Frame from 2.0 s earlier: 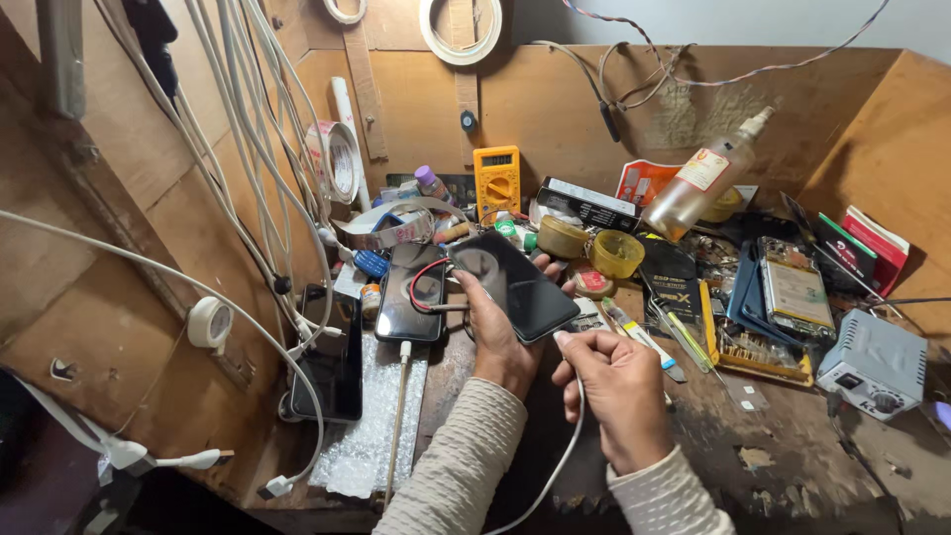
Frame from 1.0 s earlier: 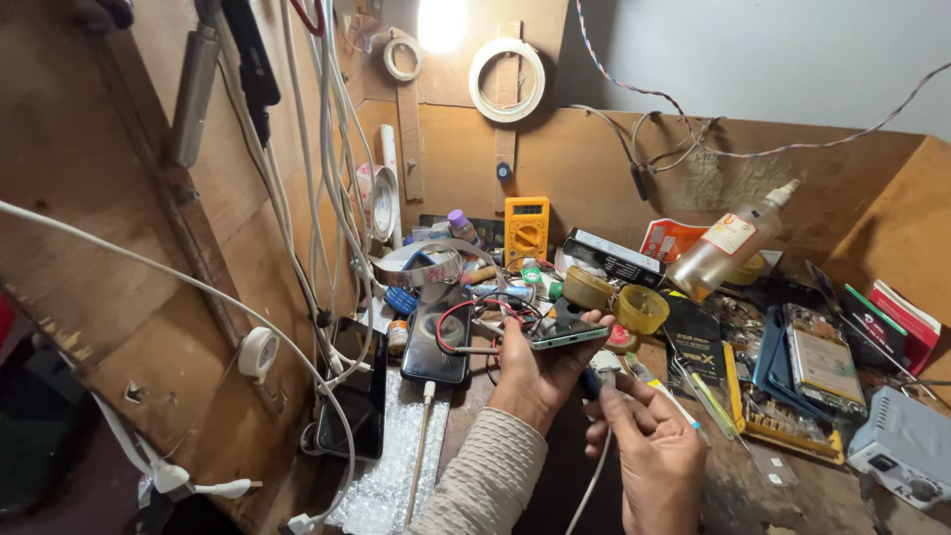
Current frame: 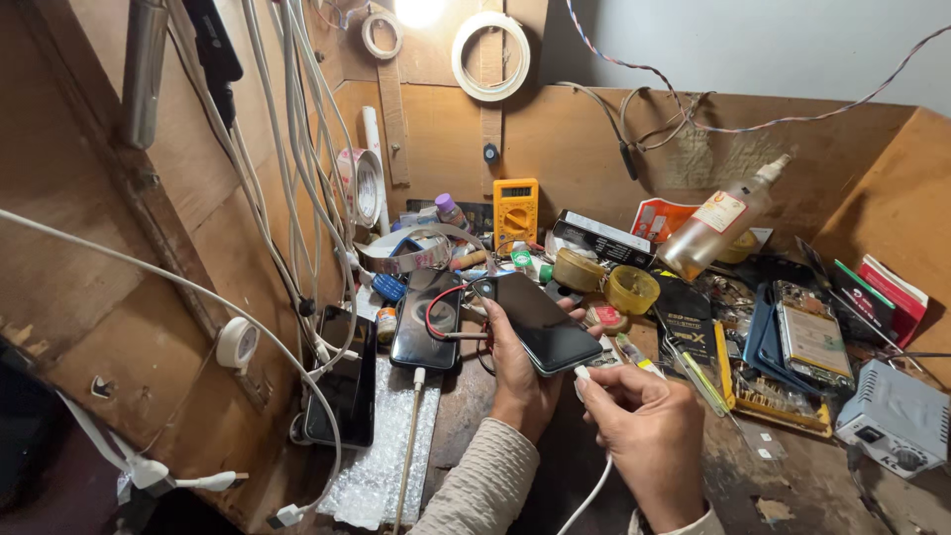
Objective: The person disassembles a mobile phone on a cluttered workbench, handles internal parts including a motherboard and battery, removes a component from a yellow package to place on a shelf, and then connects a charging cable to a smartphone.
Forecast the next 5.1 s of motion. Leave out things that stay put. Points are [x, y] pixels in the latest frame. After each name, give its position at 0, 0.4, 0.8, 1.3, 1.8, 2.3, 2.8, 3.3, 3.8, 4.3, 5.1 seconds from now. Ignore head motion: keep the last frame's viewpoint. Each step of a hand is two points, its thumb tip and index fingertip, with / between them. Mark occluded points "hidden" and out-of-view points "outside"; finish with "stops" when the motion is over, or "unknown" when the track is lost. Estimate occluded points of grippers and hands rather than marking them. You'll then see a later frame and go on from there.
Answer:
white charging cable: [605, 476] [607, 479] [610, 480] [600, 461] [587, 465] [580, 468] [577, 471] [589, 477] [593, 470] [605, 464] [582, 463]
right hand: [582, 377]/[585, 375] [580, 381]/[579, 383] [599, 377]/[576, 396] [598, 381]/[582, 378] [592, 387]/[584, 378] [585, 382]/[576, 388] [583, 387]/[577, 408] [576, 392]/[575, 393] [585, 391]/[579, 396] [625, 359]/[595, 376] [580, 363]/[577, 360]

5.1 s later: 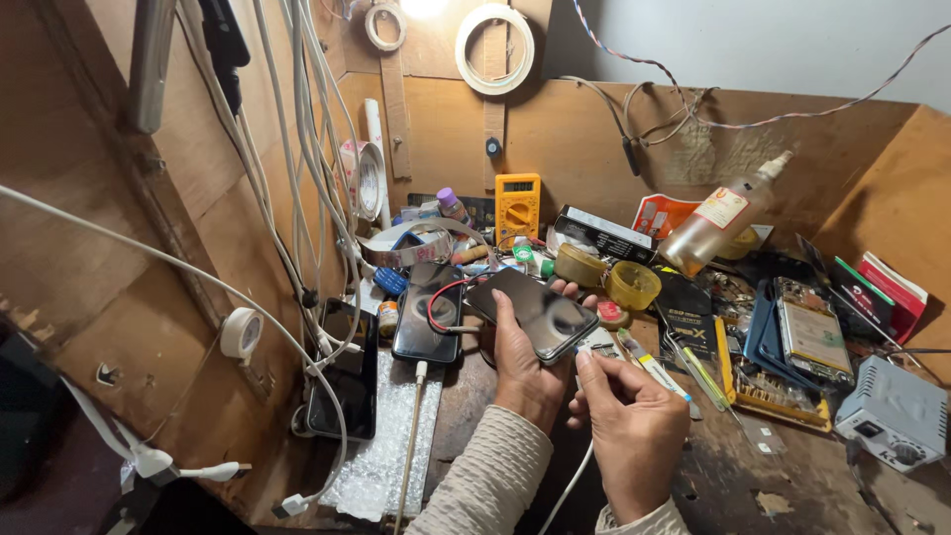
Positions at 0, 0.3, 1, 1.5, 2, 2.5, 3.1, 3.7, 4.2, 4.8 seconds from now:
black-screen smartphone with pale green edges: [532, 314] [528, 308] [540, 310] [575, 308] [542, 290] [526, 273] [529, 285] [530, 283] [536, 281] [540, 281]
white charging cable: [585, 458] [592, 459] [598, 449] [583, 422] [572, 400] [573, 407] [571, 420] [570, 454] [579, 432] [584, 406]
left hand: [492, 291]/[556, 284] [488, 286]/[546, 279] [488, 285]/[555, 281] [529, 284]/[587, 287] [486, 275]/[562, 268] [481, 263]/[544, 252] [488, 276]/[547, 262] [491, 275]/[554, 270] [492, 268]/[553, 258] [492, 269]/[564, 268]
right hand: [584, 359]/[580, 356] [580, 363]/[574, 371] [601, 375]/[596, 379] [647, 316]/[612, 304] [579, 330]/[572, 333] [564, 307]/[564, 301] [565, 320]/[568, 317] [563, 336]/[567, 336] [575, 329]/[576, 329] [579, 325]/[573, 324]

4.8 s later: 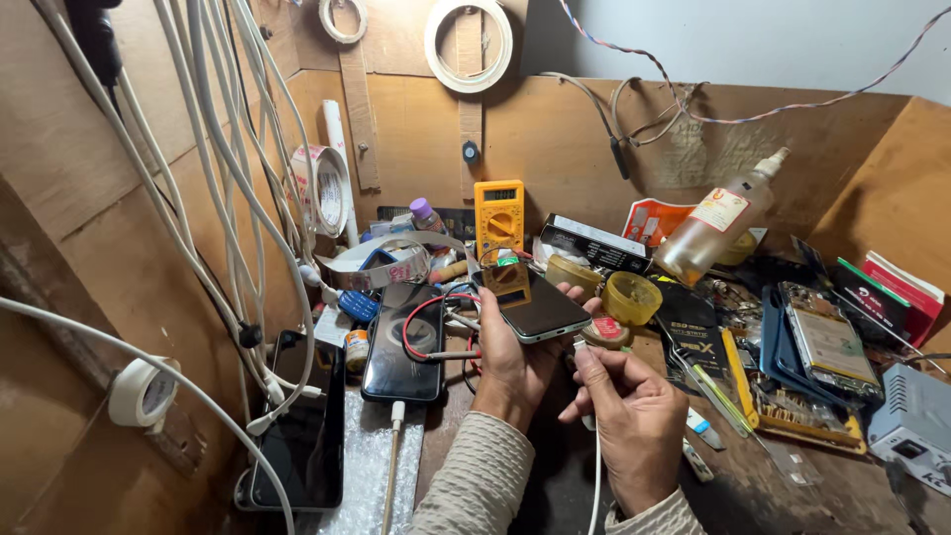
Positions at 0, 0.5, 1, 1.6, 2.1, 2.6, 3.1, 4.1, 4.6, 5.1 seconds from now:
white charging cable: [597, 455] [591, 453] [593, 461] [606, 468] [599, 503] [595, 494] [591, 480] [581, 517] [578, 522] [581, 525]
left hand: [475, 288]/[559, 284] [478, 292]/[558, 283] [474, 297]/[542, 278] [473, 297]/[543, 279] [470, 301]/[543, 284] [471, 296]/[543, 280] [468, 285]/[547, 280] [477, 283]/[552, 282] [469, 283]/[538, 276] [471, 283]/[542, 282]
right hand: [585, 354]/[577, 352] [580, 354]/[571, 365] [576, 360]/[571, 372] [577, 367]/[576, 378] [571, 366]/[568, 361] [567, 367]/[567, 365] [572, 370]/[575, 352] [548, 400]/[556, 374] [546, 402]/[554, 377] [546, 403]/[554, 382]

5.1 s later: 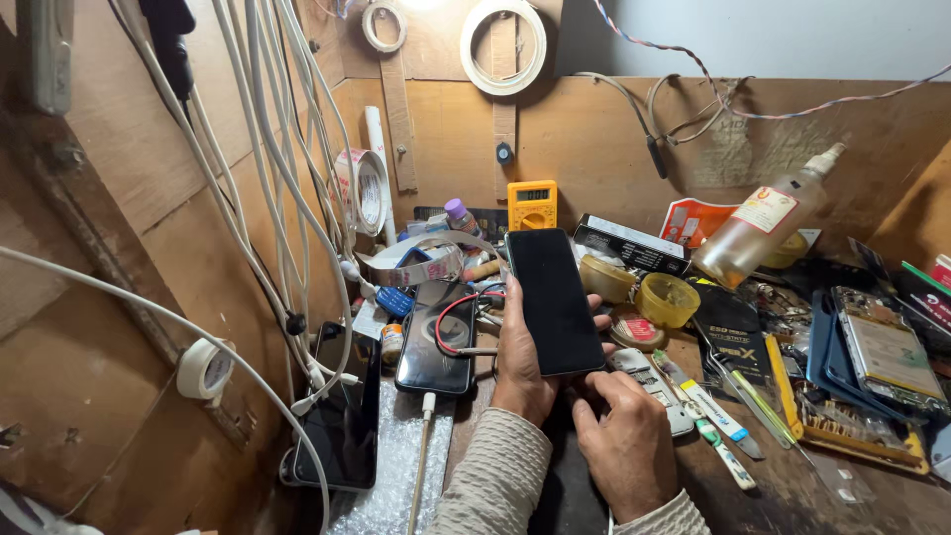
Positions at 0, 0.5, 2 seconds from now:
black-screen smartphone with pale green edges: [554, 300] [560, 298] [555, 326]
white charging cable: [611, 522] [611, 527] outside
left hand: [504, 281]/[575, 281] [512, 284]/[578, 277] [565, 349]/[525, 342]
right hand: [577, 400]/[585, 380] [581, 366]/[618, 335] [593, 379]/[601, 363]

